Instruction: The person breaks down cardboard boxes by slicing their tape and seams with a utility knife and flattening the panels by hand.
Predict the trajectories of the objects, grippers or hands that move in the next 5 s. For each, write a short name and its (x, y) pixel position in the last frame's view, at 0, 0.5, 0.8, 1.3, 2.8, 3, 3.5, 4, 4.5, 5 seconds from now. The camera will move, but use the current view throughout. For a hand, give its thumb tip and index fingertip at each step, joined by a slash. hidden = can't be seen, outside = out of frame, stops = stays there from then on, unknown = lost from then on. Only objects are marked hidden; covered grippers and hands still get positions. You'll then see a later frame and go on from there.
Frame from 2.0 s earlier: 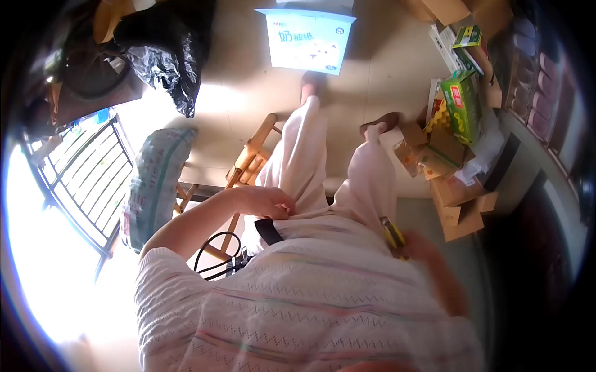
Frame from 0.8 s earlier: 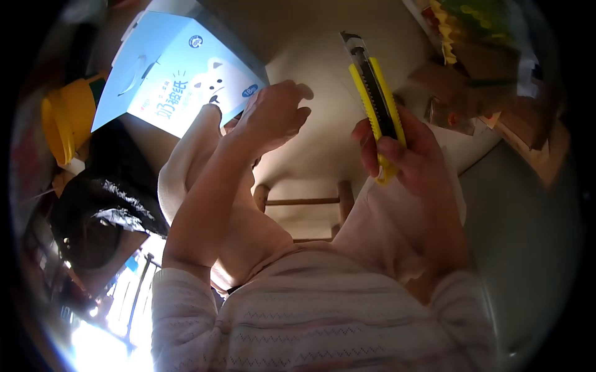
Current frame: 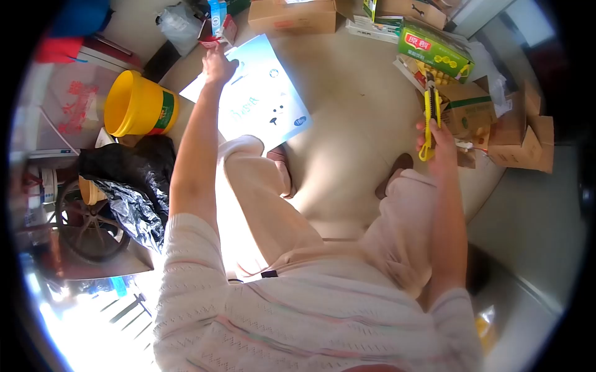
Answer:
light blue cardboard box: (256, 96) (263, 102) (293, 107) (321, 174) (328, 146) (325, 155) (352, 149) (350, 130) (353, 128) (369, 144)
yellow utility knife: (431, 116) (427, 106) (414, 125) (377, 148) (392, 120) (393, 125) (388, 118) (398, 111) stops
clear plastic bag: hidden hidden hidden hidden hidden hidden (305, 133) (183, 69) (239, 78) (239, 78)
left hand: (234, 62)/(226, 43) (248, 88)/(252, 85) (311, 147)/(318, 135) (341, 221)/(349, 210) (386, 144)/(393, 139) (377, 153)/(382, 150) (299, 124)/(301, 110) (181, 78)/(171, 75) (216, 61)/(203, 57) (357, 164)/(365, 153)
right hand: (432, 120)/(427, 121) (429, 109)/(424, 110) (410, 123)/(411, 126) (360, 163)/(383, 152) (396, 140)/(381, 119) (394, 142)/(380, 123) (394, 133)/(385, 114) (391, 121)/(385, 104) (392, 119)/(385, 102) (393, 127)/(384, 109)

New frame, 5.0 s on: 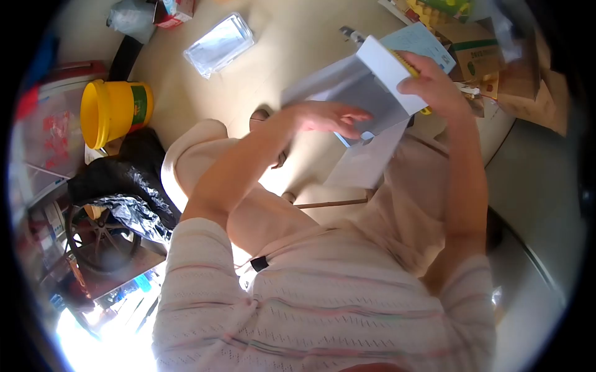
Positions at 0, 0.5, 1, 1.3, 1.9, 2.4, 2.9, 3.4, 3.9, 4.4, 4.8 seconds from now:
light blue cardboard box: (372, 102) (338, 145) (314, 132) (320, 131) (333, 106) (323, 96) (329, 68) (336, 159) (336, 153) (327, 148) (310, 142)
yellow utility knife: (404, 65) (376, 23) (357, 13) (352, 17) (389, 105) (384, 85) (490, 44) (426, 187) hidden hidden hidden
small blue and white packet: hidden hidden hidden hidden (239, 28) (266, 44) stops
left hand: (357, 134)/(367, 116) (340, 88)/(347, 64) (337, 85)/(343, 71) (333, 101)/(341, 89) (193, 51)/(178, 37) (307, 100)/(310, 96) (208, 67)/(229, 55) (257, 85)/(277, 84) (264, 87)/(278, 90) (337, 147)/(331, 135) (275, 157)/(260, 150)
right hand: (401, 86)/(386, 61) (423, 94)/(401, 56) (413, 84)/(388, 49) (401, 79)/(383, 50) (373, 90)/(372, 71) (380, 78)/(380, 79) (461, 89)/(483, 41) (386, 224)/(407, 145) (387, 165)/(405, 129) (348, 118)/(358, 100) (338, 113)/(347, 92)

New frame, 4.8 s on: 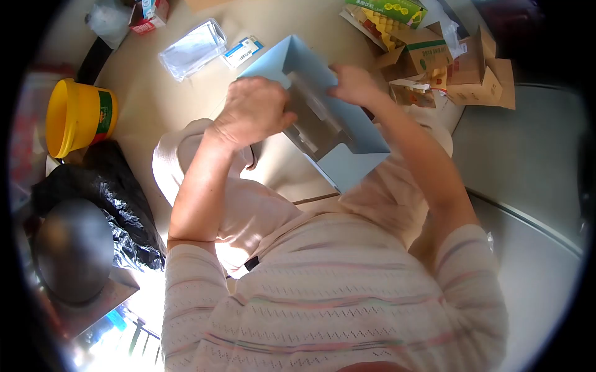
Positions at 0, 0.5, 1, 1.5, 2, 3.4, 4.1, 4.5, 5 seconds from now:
light blue cardboard box: (312, 113) (304, 113) (327, 99) (337, 94) (308, 98) (292, 88) (296, 98) (255, 86) (252, 89)
yellow utility knife: hidden (308, 55) (314, 42) (343, 43) (315, 49) (318, 52) (325, 44) (329, 9) (283, 37)
left hand: (290, 117)/(273, 114) (261, 94)/(228, 66) (262, 86)/(266, 68) (259, 85)/(275, 68) (309, 125)/(301, 121) (313, 101)/(317, 94) (312, 170)/(318, 160) (272, 111)/(282, 101) (253, 82)/(269, 63)
right hand: (330, 93)/(334, 78) (321, 79)/(319, 67) (336, 59)/(323, 41) (354, 66)/(352, 39) (323, 70)/(322, 49) (327, 73)/(319, 45) (335, 68)/(327, 38) (318, 26)/(331, 14) (271, 73)/(287, 27)

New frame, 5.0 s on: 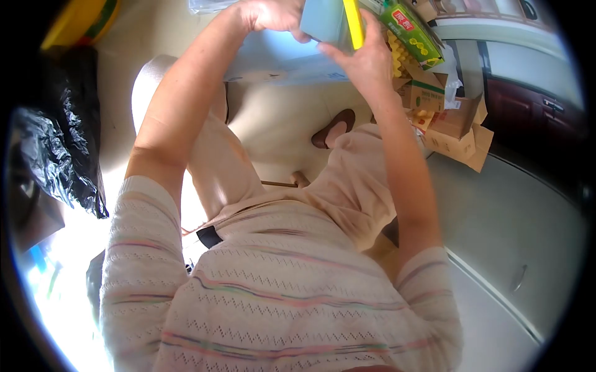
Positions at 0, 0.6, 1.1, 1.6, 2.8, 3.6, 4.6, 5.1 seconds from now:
light blue cardboard box: (293, 48) (296, 49) (292, 40) (304, 60) (304, 74) (288, 77) (290, 117) (296, 125)
yellow utility knife: (353, 20) (362, 24) (369, 27) (374, 41) (372, 50) (353, 15) hidden hidden
left hand: (300, 42)/(322, 35) (308, 31)/(334, 20) (346, 30)/(346, 22) (347, 38)/(351, 42) (344, 43)/(345, 43) (321, 26)/(323, 28) (323, 71)/(331, 63) (327, 88)/(336, 81)
right hand: (323, 44)/(360, 15) (349, 19)/outside (354, 10)/(357, 1) (360, 21)/(363, 8) (363, 28)/(365, 17) (327, 25)/(355, 14) (337, 66)/(348, 53) (341, 71)/(349, 62)

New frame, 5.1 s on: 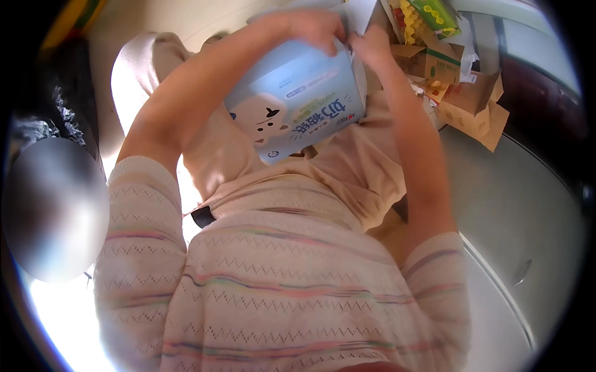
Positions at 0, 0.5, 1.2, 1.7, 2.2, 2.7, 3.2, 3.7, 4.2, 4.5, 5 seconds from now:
light blue cardboard box: (298, 93) (314, 80) (351, 84) (309, 87) (301, 82) (294, 91) (312, 93) (303, 12) (324, 50) (309, 52) (311, 60)
yellow utility knife: hidden hidden (396, 37) (380, 75) (358, 76) (344, 80) (351, 91) (393, 100) (368, 32) (359, 34) (360, 43)
left hand: (331, 52)/(341, 44) (333, 58)/(333, 52) (361, 61)/(356, 55) (322, 47)/(315, 37) (320, 47)/(312, 36) (314, 44)/(306, 34) (323, 51)/(317, 40) (298, 14)/(292, 0) (322, 54)/(332, 41) (318, 60)/(324, 53) (328, 69)/(330, 60)
right hand: (347, 34)/(356, 25) (355, 36)/(358, 24) (386, 47)/(391, 37) (387, 94)/(382, 81) (362, 93)/(364, 79) (342, 99)/(350, 84) (348, 108)/(357, 93) (385, 111)/(394, 103) (338, 53)/(378, 37) (342, 44)/(374, 25) (351, 52)/(370, 36)

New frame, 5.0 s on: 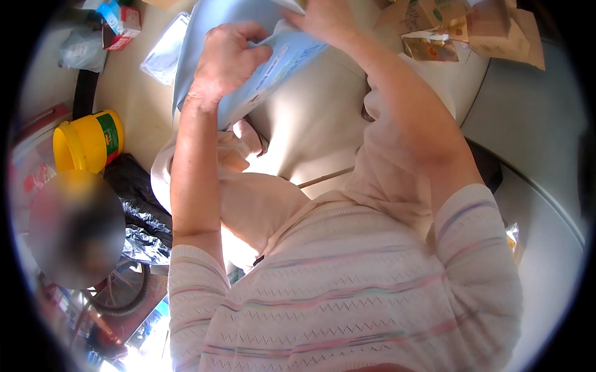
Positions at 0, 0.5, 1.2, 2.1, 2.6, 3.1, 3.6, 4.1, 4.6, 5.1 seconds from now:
light blue cardboard box: (251, 56) (264, 58) (260, 62) (231, 61) stops
yellow utility knife: outside (300, 2) (293, 14) (303, 45) (294, 45) (294, 43) (290, 43) (287, 43) (286, 42) (290, 39)
left hand: (264, 51)/(266, 40) (256, 57)/(259, 48) (293, 65)/(296, 54) (220, 52)/(211, 45) (219, 53)/(212, 46) (218, 54)/(215, 46) (217, 55)/(208, 48) (218, 55)/(208, 49) (216, 62)/(211, 45) (220, 61)/(215, 48)
right hand: (286, 14)/outside (296, 22)/(298, 3) (302, 43)/(308, 29) (326, 55)/(312, 36) (310, 56)/(299, 38) (311, 52)/(298, 35) (307, 52)/(293, 36) (305, 54)/(291, 38) (305, 52)/(291, 38) (306, 49)/(292, 32)

